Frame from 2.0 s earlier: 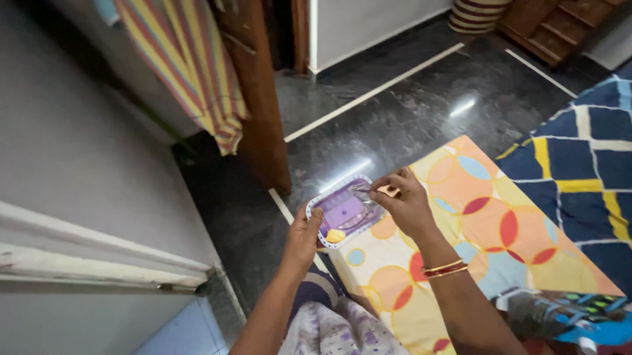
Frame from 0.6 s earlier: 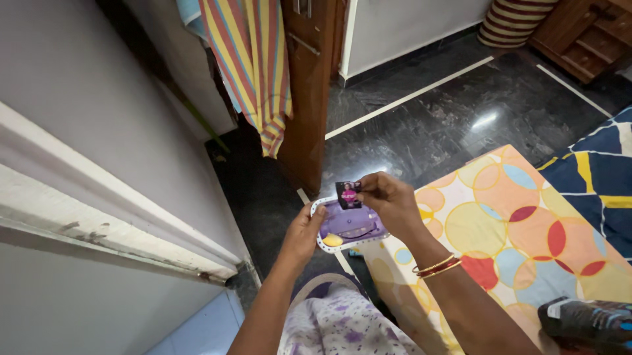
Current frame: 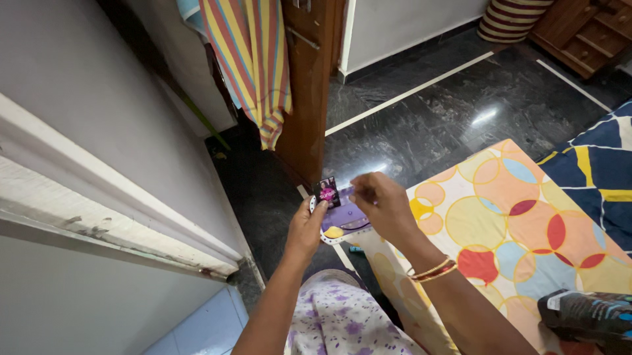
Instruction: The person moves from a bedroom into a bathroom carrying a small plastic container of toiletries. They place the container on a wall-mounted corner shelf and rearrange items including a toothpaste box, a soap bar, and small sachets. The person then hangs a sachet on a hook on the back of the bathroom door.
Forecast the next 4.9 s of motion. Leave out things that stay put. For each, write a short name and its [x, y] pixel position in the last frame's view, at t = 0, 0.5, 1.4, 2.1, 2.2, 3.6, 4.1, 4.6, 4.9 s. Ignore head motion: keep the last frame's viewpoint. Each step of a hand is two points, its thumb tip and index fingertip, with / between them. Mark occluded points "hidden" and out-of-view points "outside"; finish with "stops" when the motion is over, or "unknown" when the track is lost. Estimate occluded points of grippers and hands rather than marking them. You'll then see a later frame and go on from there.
purple soap dish with white rim: [346, 216] [354, 212] [342, 219] [352, 208] [357, 204] [364, 208] [340, 215] [279, 274] [222, 305]
single black and pink sachet: [328, 192] [327, 196] [331, 195] [330, 186] [335, 183] [342, 188] [315, 199] [246, 272] [186, 343]
small yellow soap sliver: [334, 232] [332, 227] [329, 220] [329, 210] [335, 208] [353, 212] [330, 220] [268, 288] [219, 335]
left hand: [324, 203]/[328, 197] [322, 206]/[324, 201] [324, 200]/[331, 199] [322, 191]/[331, 190] [328, 190]/[336, 190] [345, 195]/[339, 193] [313, 203]/[306, 203] [241, 282]/[231, 279] outside/[176, 353]
right hand: [352, 196]/[357, 185] [328, 251]/[325, 245] [347, 208]/[346, 202] [370, 178]/[363, 172] [370, 171]/[365, 172] [352, 187]/[352, 179] [319, 197]/[322, 186] [248, 255]/[240, 251] [209, 254]/[199, 254]

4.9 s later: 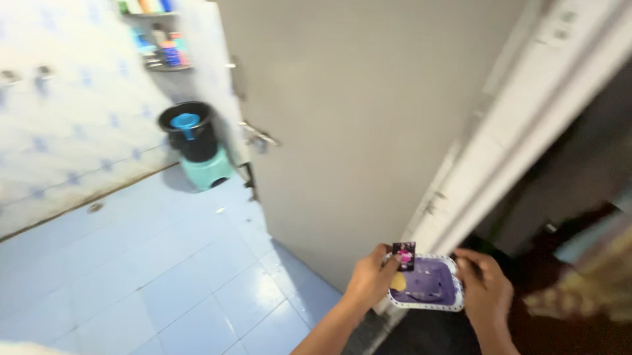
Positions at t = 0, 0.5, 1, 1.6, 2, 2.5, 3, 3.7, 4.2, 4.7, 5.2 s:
purple soap dish with white rim: [426, 282] [325, 236] [235, 201] [173, 157] [144, 120] [115, 88] [90, 62] [102, 25] [119, 10] [128, 8] [127, 10]
single black and pink sachet: [404, 256] [301, 221] [213, 194] [159, 152] [133, 115] [105, 84] [85, 57] [103, 21] [123, 8] [134, 5] [134, 8]
small yellow soap sliver: [398, 282] [304, 247] [220, 217] [162, 171] [134, 132] [104, 99] [82, 70] [98, 32] [117, 16] [126, 11] [126, 12]
left hand: [398, 256]/[391, 250] [295, 222]/[290, 221] [203, 190]/[207, 191] [135, 145]/[143, 146] [111, 118]/[117, 122] [84, 83]/[90, 87] [63, 56]/[70, 59] [86, 23]/[93, 26] [109, 11]/[114, 13] [123, 16]/[127, 19] [130, 16]/[132, 21]
right hand: [463, 267]/[459, 258] [362, 224]/[356, 228] [259, 185]/[256, 185] [195, 147]/[195, 147] [165, 112]/[166, 113] [128, 78]/[132, 82] [100, 55]/[109, 60] [109, 21]/[118, 26] [126, 12]/[135, 15] [134, 13]/[142, 16] [131, 15]/[140, 20]

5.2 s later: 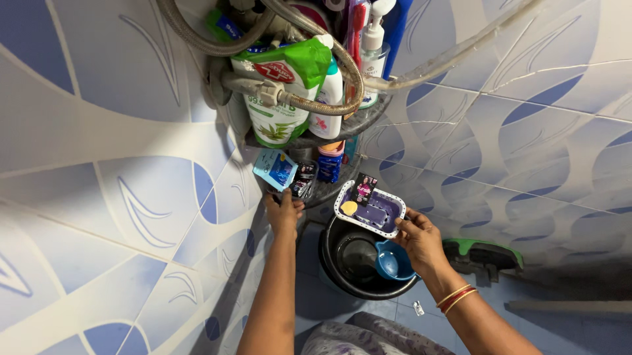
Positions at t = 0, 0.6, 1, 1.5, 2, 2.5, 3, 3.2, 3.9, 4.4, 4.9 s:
purple soap dish with white rim: [370, 209] [362, 197] [316, 185] [301, 174] [291, 184] stops
single black and pink sachet: [363, 188] [358, 180] [311, 170] [294, 162] [290, 166] [290, 166] hidden hidden hidden hidden hidden
small yellow soap sliver: [349, 208] [343, 196] [301, 187] [287, 177] [276, 184] stops
clear plastic tub of sachets: [299, 181] [299, 209] [295, 244] [293, 249] [299, 248] [301, 253] [300, 258] [302, 255] [319, 261] [305, 261] [304, 264]
light blue air freshener packet: [275, 169] [266, 201] [256, 236] [251, 242] [254, 241] [257, 244] [254, 252] [256, 251] [280, 237] [348, 162] [334, 143]
pink and orange soap bar: [331, 148] [331, 148] [331, 148] [331, 148] [328, 141] [319, 157] [299, 173] [304, 175] [297, 184] stops
left hand: [289, 191]/[274, 190] [286, 226]/[269, 216] [279, 262]/[262, 250] [276, 267]/[260, 257] [278, 266]/[263, 254] [280, 271]/[264, 259] [280, 280]/[261, 266] [281, 280]/[259, 266] [298, 276]/[283, 254] [293, 284]/[277, 264] [290, 285]/[275, 265]
right hand: [399, 218]/[399, 209] [388, 210]/[392, 201] [340, 192]/[343, 184] [327, 178]/[329, 176] [332, 151]/[332, 139] [331, 175]/[329, 169] [320, 172]/[311, 171] [319, 171]/[312, 168] [290, 232]/[290, 224] [357, 167]/[357, 162] [342, 136]/[349, 140]

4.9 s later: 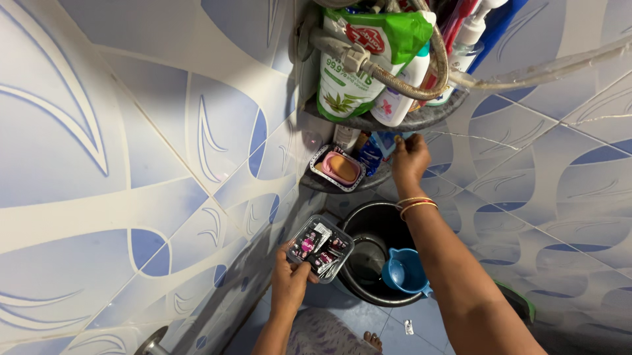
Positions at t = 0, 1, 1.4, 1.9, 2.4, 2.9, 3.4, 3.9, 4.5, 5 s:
clear plastic tub of sachets: [321, 248] [317, 254] [328, 253] [353, 264] [347, 266] [320, 298] [319, 303] [318, 305] [328, 288] [332, 297]
Colgate toothpaste box: [402, 139] [402, 139] [402, 139] [402, 139] [402, 139] [402, 139] [361, 210] [336, 252] [389, 284] [428, 312]
strip of black and pink sachets: [327, 255] [324, 260] [334, 260] [359, 273] [355, 272] [328, 301] [326, 305] [326, 306] [335, 296] [339, 307]
left hand: [307, 264]/[297, 240] [306, 272]/[292, 250] [316, 267]/[306, 245] [338, 276]/[331, 252] [336, 285]/[321, 263] [316, 319]/[296, 304] [314, 323]/[296, 314] [317, 326]/[298, 314] [318, 303]/[302, 282] [314, 313]/[301, 282]
right hand: [397, 136]/[403, 142] [378, 113]/[389, 110] [428, 215]/[432, 211] [407, 266]/[405, 263] [374, 262]/[372, 259] [361, 257]/[362, 252] [355, 247]/[358, 240] [359, 240]/[364, 227] [406, 232]/[412, 212] [443, 236]/[434, 233]

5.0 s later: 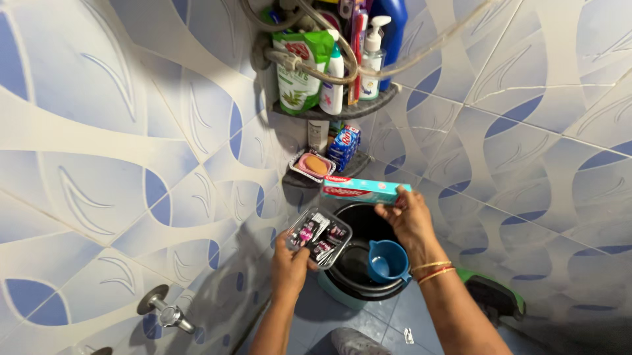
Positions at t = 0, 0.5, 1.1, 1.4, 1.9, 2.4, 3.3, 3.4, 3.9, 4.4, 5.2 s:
clear plastic tub of sachets: [319, 238] [323, 223] [338, 222] [338, 211] [318, 223] [312, 234] [312, 233] [312, 231] [333, 205] [354, 209] [343, 204]
Colgate toothpaste box: [366, 190] [347, 201] [347, 205] [370, 195] [360, 140] [352, 144] [352, 137] [353, 135] [350, 127] stops
strip of black and pink sachets: [325, 246] [329, 231] [339, 223] [344, 220] [326, 229] [319, 240] [320, 238] [321, 237] [340, 211] [358, 218] [346, 213]
left hand: [305, 249]/[295, 229] [309, 232]/[299, 208] [327, 223]/[314, 208] [329, 221]/[316, 206] [311, 238]/[295, 225] [305, 250]/[288, 239] [305, 249]/[290, 233] [305, 247]/[290, 233] [320, 217]/[308, 199] [362, 237]/[313, 192] [354, 230]/[309, 184]
right hand: [401, 186]/[397, 189] [387, 204]/[374, 213] [355, 229]/[359, 198] [365, 204]/[373, 192] [343, 145]/[366, 148] [347, 141]/[362, 147] [333, 147]/[360, 142] [335, 147]/[355, 144] [356, 199]/[352, 198] [382, 199]/[375, 203] [380, 198]/[377, 185]

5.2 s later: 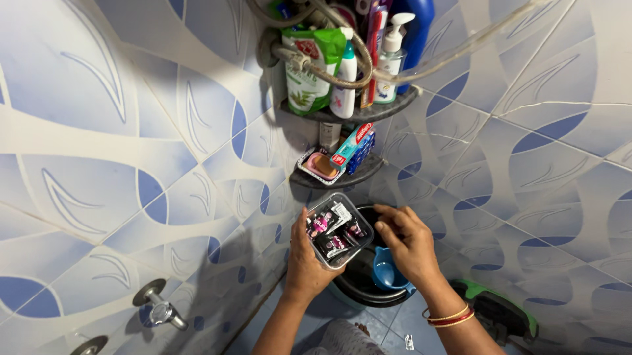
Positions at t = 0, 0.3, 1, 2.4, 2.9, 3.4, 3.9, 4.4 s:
clear plastic tub of sachets: [337, 230] [331, 227] [329, 230] [343, 241] [342, 239] [337, 239] [335, 244] [345, 243]
strip of black and pink sachets: [340, 240] [331, 245] [334, 239] [354, 219] [359, 223] [337, 238] [338, 244] [348, 216]
left hand: [348, 257]/[301, 207] [346, 252]/[306, 212] [342, 255]/[298, 212] [353, 271]/[317, 215] [354, 269]/[321, 219] [352, 268]/[307, 209] [354, 275]/[312, 210] [351, 271]/[304, 210]
right hand: [377, 227]/[377, 210] [341, 247]/[339, 228] [345, 240]/[351, 218] [376, 206]/[364, 189] [380, 222]/[369, 186] [364, 248]/[338, 213] [352, 247]/[331, 227] [364, 197]/[350, 188]

